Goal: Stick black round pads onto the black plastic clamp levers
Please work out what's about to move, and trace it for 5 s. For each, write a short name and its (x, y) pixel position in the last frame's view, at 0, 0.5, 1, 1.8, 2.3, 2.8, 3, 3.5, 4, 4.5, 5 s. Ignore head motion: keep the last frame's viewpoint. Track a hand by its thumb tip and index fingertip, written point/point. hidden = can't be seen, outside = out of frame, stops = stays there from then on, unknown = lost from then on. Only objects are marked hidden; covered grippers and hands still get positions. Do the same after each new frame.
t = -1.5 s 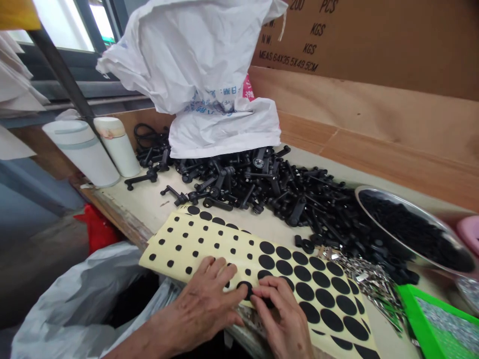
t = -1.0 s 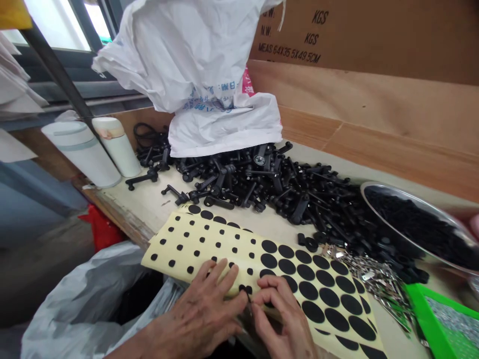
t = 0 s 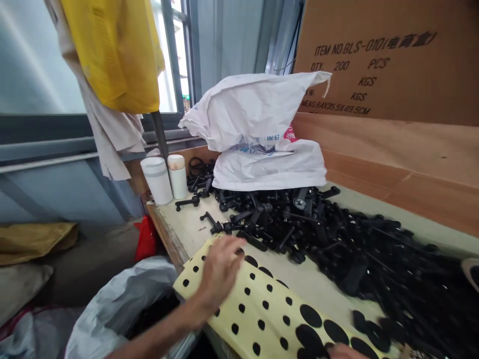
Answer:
black plastic clamp lever: hidden (247, 249) (293, 297) (281, 288) (277, 287) stops
black round pad: hidden hidden hidden (310, 312) (299, 311) (286, 306) stops
left hand: (238, 254)/(246, 243) (232, 245)/(245, 247) (284, 296)/(285, 285) (280, 280)/(285, 286) stops

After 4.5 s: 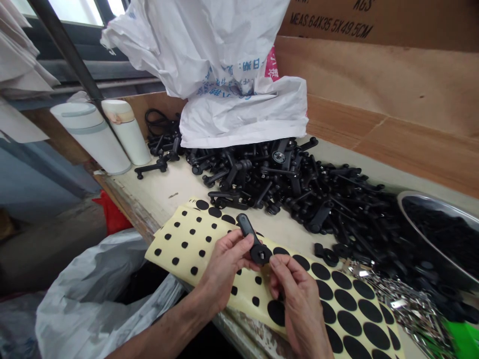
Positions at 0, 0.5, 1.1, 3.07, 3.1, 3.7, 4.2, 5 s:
black round pad: (281, 252) (281, 252) (281, 252) (281, 252) (281, 252) (281, 256) (287, 257) (321, 272)
left hand: (255, 234)/(260, 239) (254, 233)/(257, 241) (255, 232)/(260, 237) (158, 254)/(158, 233) (158, 254)/(158, 233) (280, 278)/(281, 263) (283, 253)/(282, 260) (267, 208)/(264, 199)
right hand: (272, 256)/(269, 270) (272, 257)/(269, 269) (271, 256)/(270, 268) (293, 260)/(288, 261) (292, 259)/(288, 260) (291, 262)/(287, 264) (304, 259)/(299, 246) (332, 283)/(333, 288)

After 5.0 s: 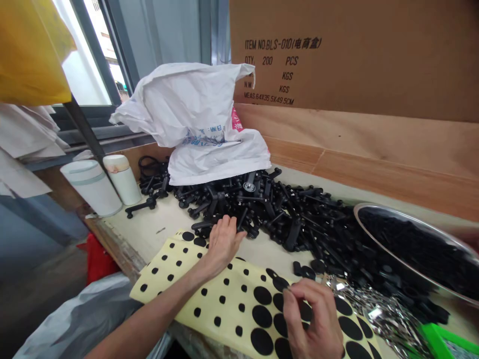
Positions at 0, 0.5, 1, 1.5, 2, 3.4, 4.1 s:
black plastic clamp lever: hidden (254, 261) (254, 247) (262, 254) (265, 259) stops
black round pad: (280, 283) (280, 282) (280, 281) (277, 276) (270, 275) (274, 277) (273, 277)
left hand: (244, 233)/(241, 225) (263, 254)/(254, 259) (256, 241)/(259, 247) (262, 249)/(264, 253) (266, 254)/(268, 259) (267, 256)/(269, 261) (272, 270)/(270, 261)
right hand: (290, 292)/(290, 297) (266, 289)/(291, 260) (284, 278)/(295, 262) (288, 276)/(286, 294) stops

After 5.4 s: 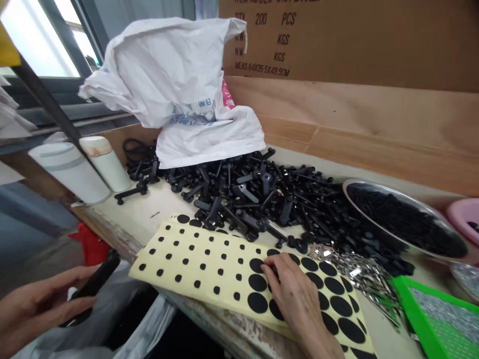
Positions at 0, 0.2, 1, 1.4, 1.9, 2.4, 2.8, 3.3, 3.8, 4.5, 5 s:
black plastic clamp lever: hidden hidden hidden hidden hidden hidden (229, 225) (250, 245) stops
black round pad: (257, 265) (257, 265) (257, 268) (261, 264) (263, 260) (269, 254) (273, 249) (256, 259) stops

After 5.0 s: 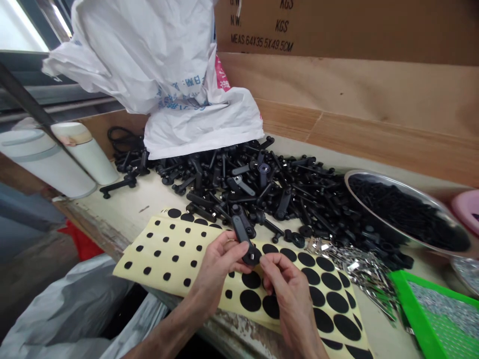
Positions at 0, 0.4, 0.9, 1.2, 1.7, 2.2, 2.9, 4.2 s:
black plastic clamp lever: (245, 241) (245, 241) (244, 243) (245, 244) (235, 257) hidden hidden hidden
black round pad: (251, 256) (252, 256) (251, 258) (251, 260) (240, 274) hidden hidden hidden
black round pad: (251, 279) (251, 279) (251, 279) (251, 279) (251, 279) (251, 279) (252, 287) (289, 260)
left hand: (248, 241)/(249, 239) (248, 247)/(249, 241) (250, 254)/(246, 242) (249, 251)/(246, 239) (235, 257)/(235, 245) unknown
right hand: (263, 255)/(262, 268) (263, 255)/(260, 266) (265, 262)/(259, 264) (271, 260)/(265, 249) (254, 265)/(248, 270) (262, 282)/(260, 286) (261, 285)/(261, 298) (296, 273)/(292, 280)

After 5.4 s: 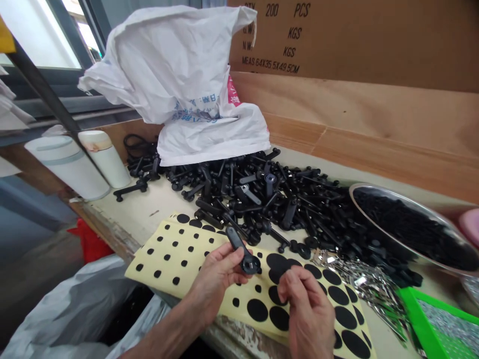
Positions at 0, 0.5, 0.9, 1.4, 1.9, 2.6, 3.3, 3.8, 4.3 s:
black plastic clamp lever: (242, 251) (247, 253) (246, 254) (245, 254) (244, 254) (244, 254) (241, 262) (210, 266) hidden
black round pad: (277, 266) (255, 268) (254, 269) (253, 269) (254, 269) (256, 268) (246, 276) (216, 281) hidden
left hand: (245, 248)/(249, 247) (249, 249)/(253, 248) (249, 251)/(253, 250) (248, 249)/(253, 250) (253, 261)/(252, 251) (255, 262)/(252, 252) (245, 259)/(247, 262) (214, 267)/(216, 253) unknown
right hand: (287, 271)/(285, 276) (268, 269)/(264, 284) (267, 269)/(263, 284) (265, 270)/(262, 281) (271, 271)/(261, 277) (269, 278)/(263, 267) (263, 288)/(265, 256) (244, 314)/(214, 298) (273, 321)/(273, 306)

